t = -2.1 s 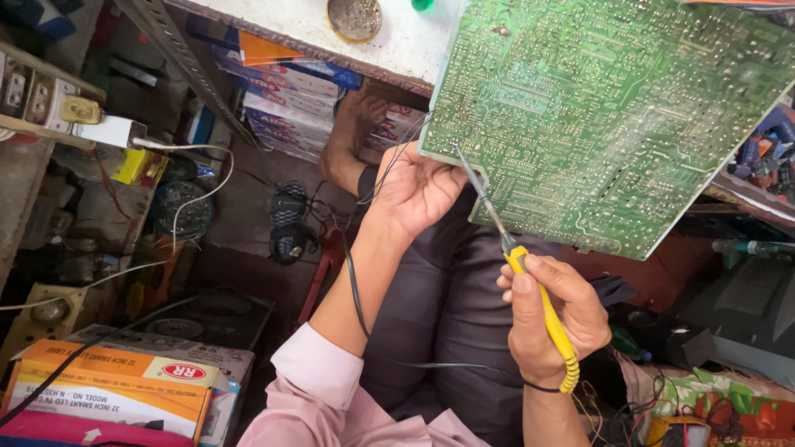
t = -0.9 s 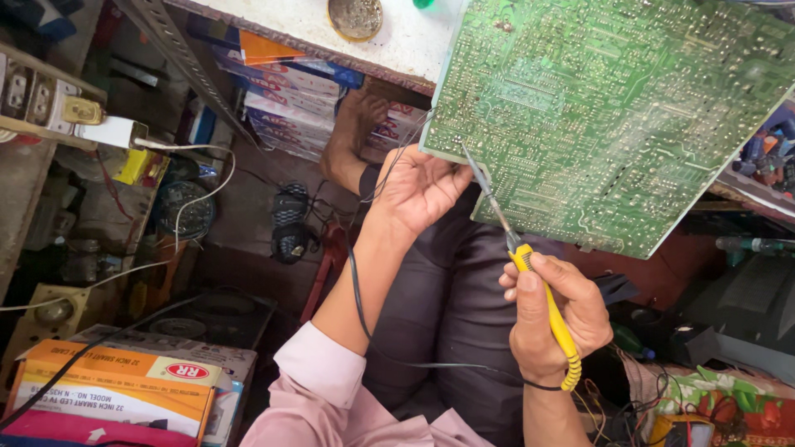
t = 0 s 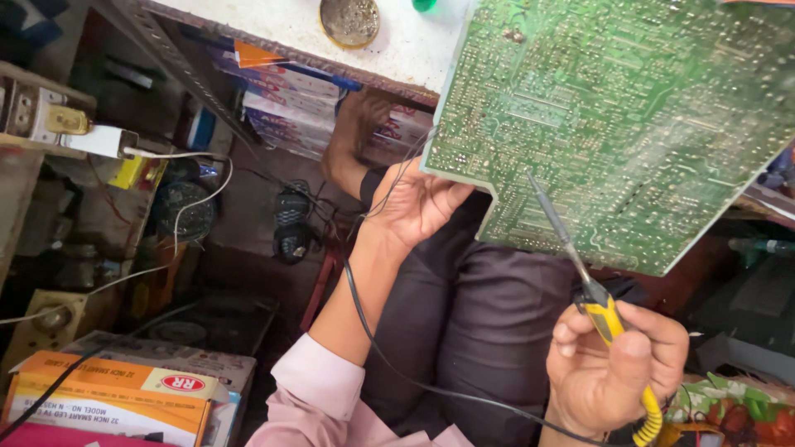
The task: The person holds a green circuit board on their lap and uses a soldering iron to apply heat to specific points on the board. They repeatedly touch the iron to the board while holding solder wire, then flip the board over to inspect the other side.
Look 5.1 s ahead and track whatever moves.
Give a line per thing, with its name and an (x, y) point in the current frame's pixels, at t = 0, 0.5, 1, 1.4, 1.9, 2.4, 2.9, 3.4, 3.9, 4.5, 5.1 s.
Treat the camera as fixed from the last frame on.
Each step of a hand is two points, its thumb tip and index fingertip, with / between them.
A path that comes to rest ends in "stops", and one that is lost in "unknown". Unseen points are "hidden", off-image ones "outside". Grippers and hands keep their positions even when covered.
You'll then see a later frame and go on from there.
yellow soldering iron: (601, 313) (591, 309) (586, 309) (538, 296) (529, 293) (530, 293) (550, 296) (694, 280) (742, 315) (459, 67) (591, 161)
left hand: (439, 161)/(457, 148) (434, 158)/(461, 142) (437, 154)/(463, 145) (432, 151)/(462, 142) (436, 149)/(461, 141) (432, 153)/(462, 143) (436, 150)/(462, 141) (406, 158)/(413, 131) (407, 168)/(398, 162) (448, 142)/(466, 130) (449, 142)/(471, 135)
right hand: (641, 340)/(622, 323) (629, 337)/(613, 320) (621, 337)/(609, 320) (551, 319)/(564, 300) (539, 318)/(555, 294) (545, 318)/(559, 295) (574, 320)/(581, 298) (719, 300)/(700, 284) (790, 335)/(754, 330) (464, 58)/(459, 53) (639, 175)/(614, 174)

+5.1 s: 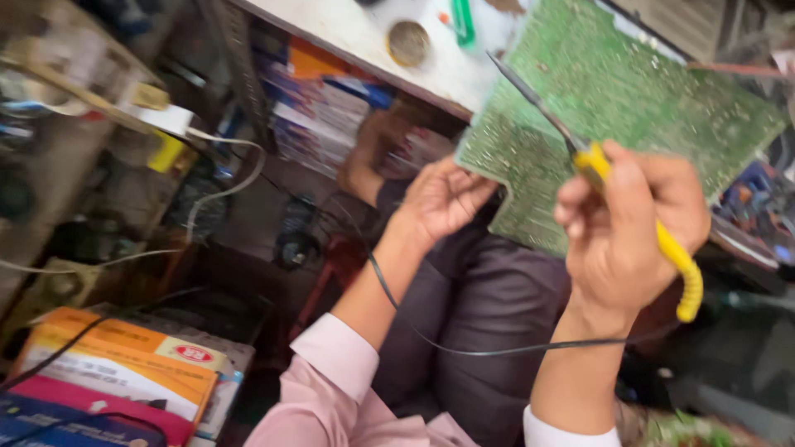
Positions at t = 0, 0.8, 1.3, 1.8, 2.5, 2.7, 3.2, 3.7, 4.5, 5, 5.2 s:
yellow soldering iron: (591, 161) (534, 264) (534, 264) (529, 262) (542, 273) (568, 289) (538, 273) (533, 268) (543, 271) stops
left hand: (467, 156)/(485, 154) (462, 161)/(481, 153) (463, 157)/(480, 149) (466, 152)/(482, 146) (465, 146)/(482, 144) (466, 156)/(484, 154) (460, 161)/(477, 156) (460, 162)/(477, 159) (462, 172)/(477, 155) (459, 168)/(469, 152) (458, 167)/(470, 146)
right hand: (626, 172)/(608, 172) (535, 279)/(546, 260) (535, 282)/(547, 261) (531, 280)/(543, 260) (548, 291)/(560, 272) (583, 310)/(585, 292) (540, 295)/(556, 273) (536, 286)/(549, 266) (556, 286)/(559, 267) stops

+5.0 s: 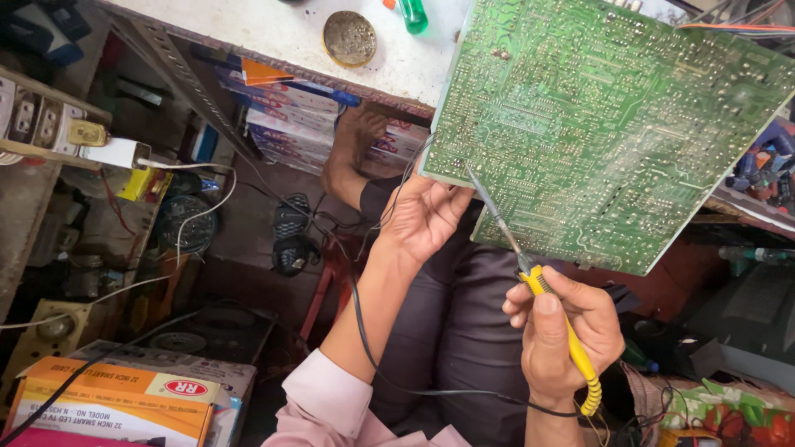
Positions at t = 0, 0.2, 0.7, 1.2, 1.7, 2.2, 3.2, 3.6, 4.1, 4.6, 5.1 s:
yellow soldering iron: (535, 279) (537, 281) (544, 283) (564, 305) (619, 286) (632, 290) (651, 244) (685, 316) (655, 244) (584, 195) (436, 72)
small dark electronic component: hidden hidden hidden hidden (434, 295) (400, 229) (300, 29) stops
left hand: (436, 168)/(447, 146) (434, 167)/(447, 141) (427, 170)/(429, 147) (379, 181)/(376, 180) (433, 285)/(426, 282) (327, 67)/(317, 69) (383, 320)/(378, 315) (362, 256)/(363, 246) (368, 246)/(364, 235) (471, 338)/(464, 294) (436, 302)/(432, 255)
right hand: (550, 297)/(553, 273) (553, 297)/(556, 273) (563, 303)/(564, 282) (587, 332)/(582, 304) (678, 318)/(638, 297) (706, 333)/(651, 298) (704, 254)/(654, 248) (717, 326)/(685, 339) (672, 256)/(665, 241) (609, 208)/(596, 183) (436, 65)/(431, 63)

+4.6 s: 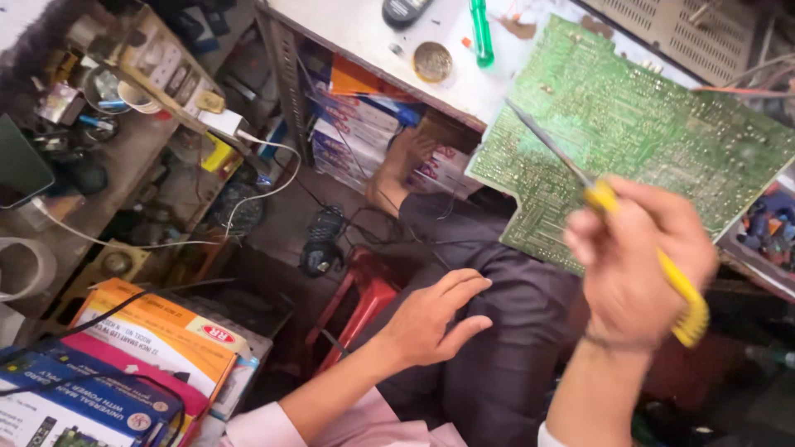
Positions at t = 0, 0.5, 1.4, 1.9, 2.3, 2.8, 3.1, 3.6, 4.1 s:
yellow soldering iron: (602, 199) (499, 88) (563, 278) (536, 264) (540, 265) (624, 301) (709, 326) (726, 353) (539, 271)
left hand: (486, 323)/(486, 282) (459, 290)/(463, 247) (435, 210)/(436, 187) (434, 213)/(435, 194) (435, 215)/(436, 195) (435, 214)/(436, 194) (450, 184)/(440, 164) (462, 172)/(463, 162) (465, 171)/(465, 162)
right hand: (622, 210)/(614, 191) (500, 82)/(496, 82) (572, 290)/(578, 274) (541, 278)/(549, 259) (547, 277)/(554, 260) (654, 312)/(634, 293) (734, 342)/(708, 334) (759, 370)/(729, 357) (541, 282)/(551, 266)

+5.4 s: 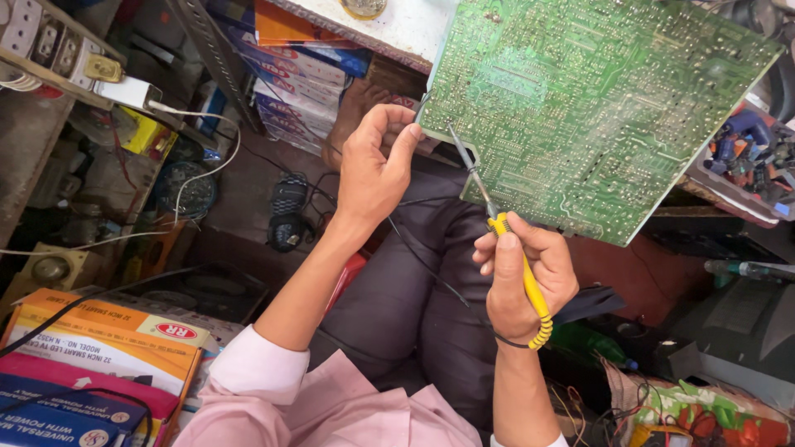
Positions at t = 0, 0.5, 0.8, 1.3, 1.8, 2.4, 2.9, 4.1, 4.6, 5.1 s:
yellow soldering iron: (499, 225) (571, 244) (613, 255) (636, 239) (529, 235) (498, 222) (500, 223) (552, 240) (637, 236) (527, 238)
left hand: (416, 127)/(416, 122) (416, 127)/(415, 123) (413, 128)/(410, 123) (401, 123)/(397, 120) (418, 125)/(415, 123) (420, 123)/(418, 123) (419, 125)/(417, 123) (419, 124)/(417, 122) (408, 120)/(404, 119) (416, 123)/(415, 120)

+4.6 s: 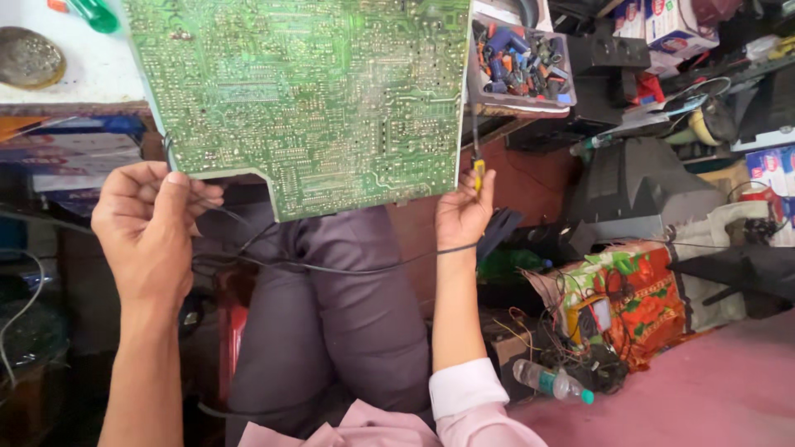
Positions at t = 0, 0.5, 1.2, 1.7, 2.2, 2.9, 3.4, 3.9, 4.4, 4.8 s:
yellow soldering iron: (478, 169) (346, 237) (299, 238) (309, 233) (311, 227) (403, 206) (494, 149) (403, 213) (310, 226) (314, 223)
left hand: (180, 169)/(175, 170) (194, 168)/(192, 164) (196, 166)/(195, 165) (196, 167)/(196, 166) (196, 167)/(196, 166) (195, 166)/(194, 165) (207, 144)/(181, 174) (175, 159)/(190, 170) (181, 160)/(194, 172) (182, 160)/(193, 173)
right hand: (499, 172)/(486, 173) (353, 243)/(357, 225) (310, 245)/(306, 226) (320, 237)/(318, 220) (321, 232)/(319, 215) (427, 202)/(418, 203) (511, 155)/(500, 155) (417, 218)/(420, 207) (319, 234)/(317, 215) (325, 232)/(322, 213)

